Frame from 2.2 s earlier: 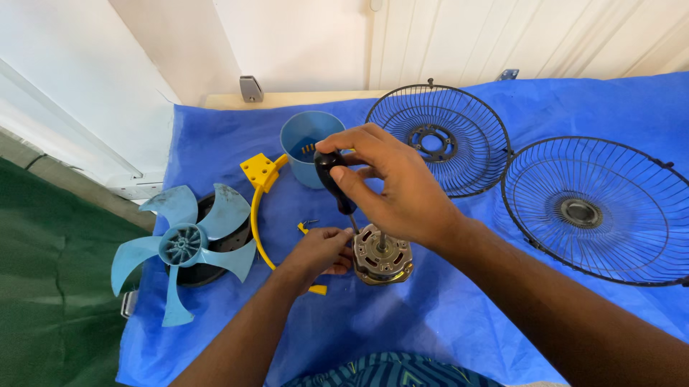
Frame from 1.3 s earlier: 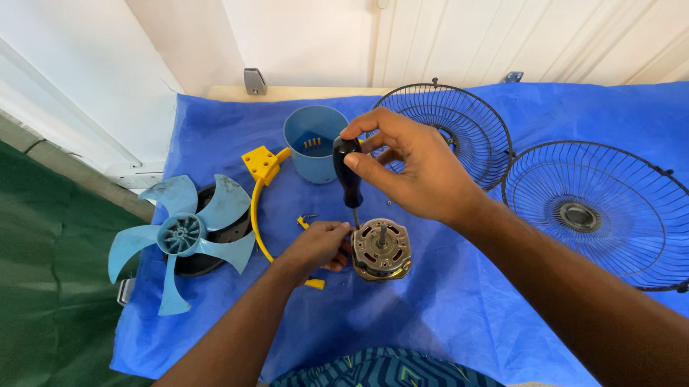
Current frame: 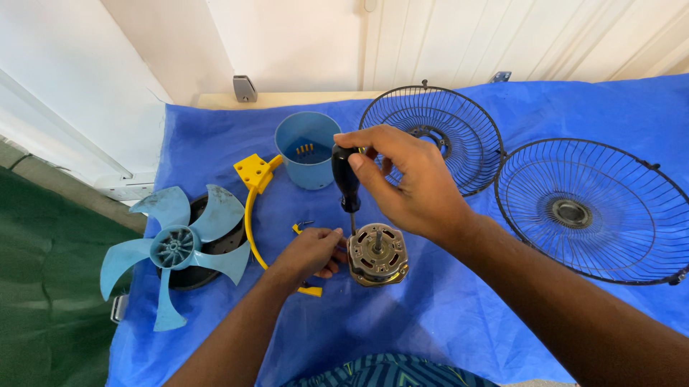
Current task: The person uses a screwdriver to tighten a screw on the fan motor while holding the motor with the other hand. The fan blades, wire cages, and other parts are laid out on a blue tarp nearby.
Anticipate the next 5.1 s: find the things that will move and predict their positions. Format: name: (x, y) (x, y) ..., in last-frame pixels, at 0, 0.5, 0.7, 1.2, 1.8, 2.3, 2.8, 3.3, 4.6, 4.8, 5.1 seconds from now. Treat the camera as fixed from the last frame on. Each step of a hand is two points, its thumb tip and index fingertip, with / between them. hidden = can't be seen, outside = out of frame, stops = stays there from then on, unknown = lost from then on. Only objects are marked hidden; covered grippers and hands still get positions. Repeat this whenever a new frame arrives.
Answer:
left hand: (340, 230)/(349, 246) (343, 227)/(354, 245) (344, 228)/(353, 240) (342, 227)/(350, 247) (339, 227)/(352, 247) (342, 230)/(352, 245) (347, 227)/(359, 244) (343, 229)/(356, 243) (347, 225)/(363, 239) stops
right hand: (352, 161)/(338, 141) (343, 171)/(349, 145) (337, 178)/(346, 150) (348, 170)/(347, 149) (348, 181)/(339, 156) (359, 176)/(347, 155) (357, 191)/(355, 168) (354, 191)/(352, 162) (361, 180)/(358, 154) (374, 167)/(355, 147) (367, 173)/(355, 145)

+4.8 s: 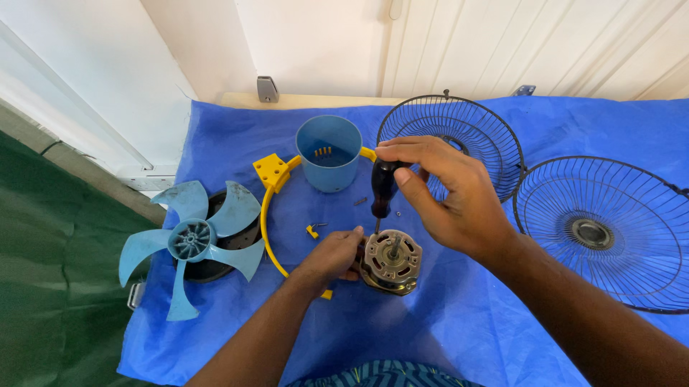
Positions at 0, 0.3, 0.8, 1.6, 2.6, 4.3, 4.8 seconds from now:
left hand: (361, 227)/(375, 245) (360, 228)/(376, 240) (362, 226)/(372, 249) (395, 209)/(388, 191) (390, 206)/(387, 174) (394, 203)/(395, 175) (391, 199)/(392, 170)
right hand: (400, 173)/(382, 152) (393, 178)/(382, 150) (382, 187)/(400, 150) (380, 180)/(390, 149) (377, 181)/(385, 148) unknown

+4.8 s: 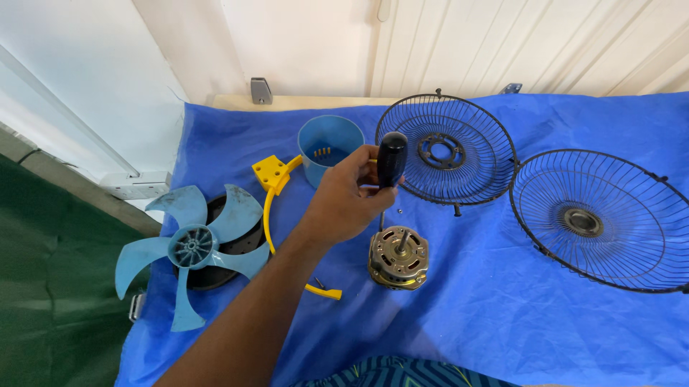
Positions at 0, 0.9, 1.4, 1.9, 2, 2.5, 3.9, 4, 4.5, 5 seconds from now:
left hand: (394, 192)/(394, 164) (394, 199)/(394, 170) (408, 199)/(389, 174) (404, 200)/(388, 166) (407, 200)/(388, 170) (400, 192)/(394, 167) stops

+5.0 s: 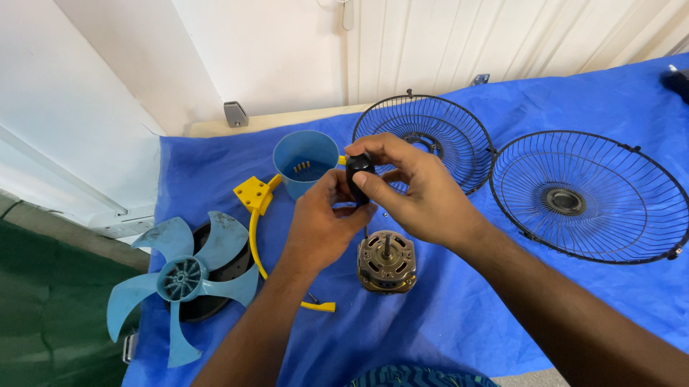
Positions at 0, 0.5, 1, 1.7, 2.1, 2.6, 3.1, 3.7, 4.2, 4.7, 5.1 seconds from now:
left hand: (374, 205)/(360, 190) (376, 204)/(360, 193) (378, 203)/(362, 187) (378, 204)/(358, 187) (371, 208)/(355, 196) (349, 231)/(348, 229) (354, 234)/(363, 249) (349, 232)/(360, 243) stops
right hand: (359, 182)/(352, 151) (357, 185)/(354, 151) (360, 183)/(363, 152) (357, 181)/(357, 150) (359, 180)/(357, 149) (358, 174)/(354, 144) (360, 174)/(355, 143) (345, 190)/(348, 152) (358, 178)/(350, 146) (348, 186)/(350, 149) (352, 178)/(350, 143)

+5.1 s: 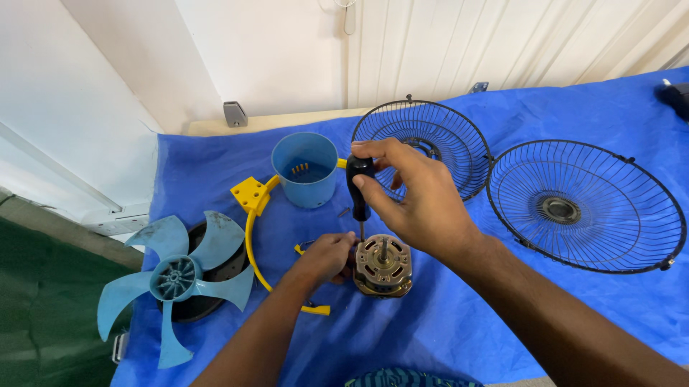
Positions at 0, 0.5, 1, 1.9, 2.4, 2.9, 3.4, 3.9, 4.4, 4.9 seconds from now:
left hand: (351, 233)/(362, 248) (350, 236)/(361, 251) (351, 235)/(363, 249) (352, 236)/(362, 253) (341, 235)/(348, 218) (380, 208)/(367, 184) (379, 219)/(376, 192) (381, 216)/(361, 193) (382, 217)/(367, 182) (384, 214)/(362, 192)
right hand: (358, 183)/(357, 148) (359, 176)/(356, 148) (349, 189)/(356, 159) (344, 187)/(361, 150) (365, 179)/(359, 153) (354, 189)/(359, 155) (368, 186)/(360, 162) (364, 189)/(361, 162) (364, 186)/(366, 158) (369, 183)/(360, 158)

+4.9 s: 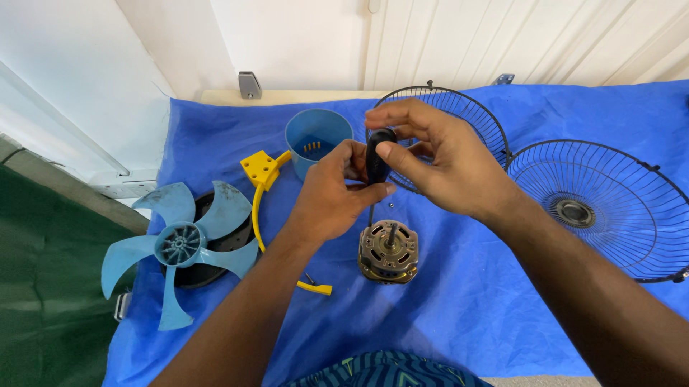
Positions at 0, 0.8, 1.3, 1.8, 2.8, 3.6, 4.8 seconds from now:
left hand: (393, 189)/(373, 165) (408, 188)/(373, 162) (394, 182)/(377, 156) (399, 181)/(374, 155) (391, 183)/(369, 156) (395, 186)/(372, 152) (395, 188)/(371, 161)
right hand: (383, 151)/(375, 126) (367, 156)/(392, 131) (374, 149)/(372, 127) (356, 154)/(376, 132) (368, 152)/(375, 132) (377, 150)/(370, 138) (373, 159)/(381, 134)

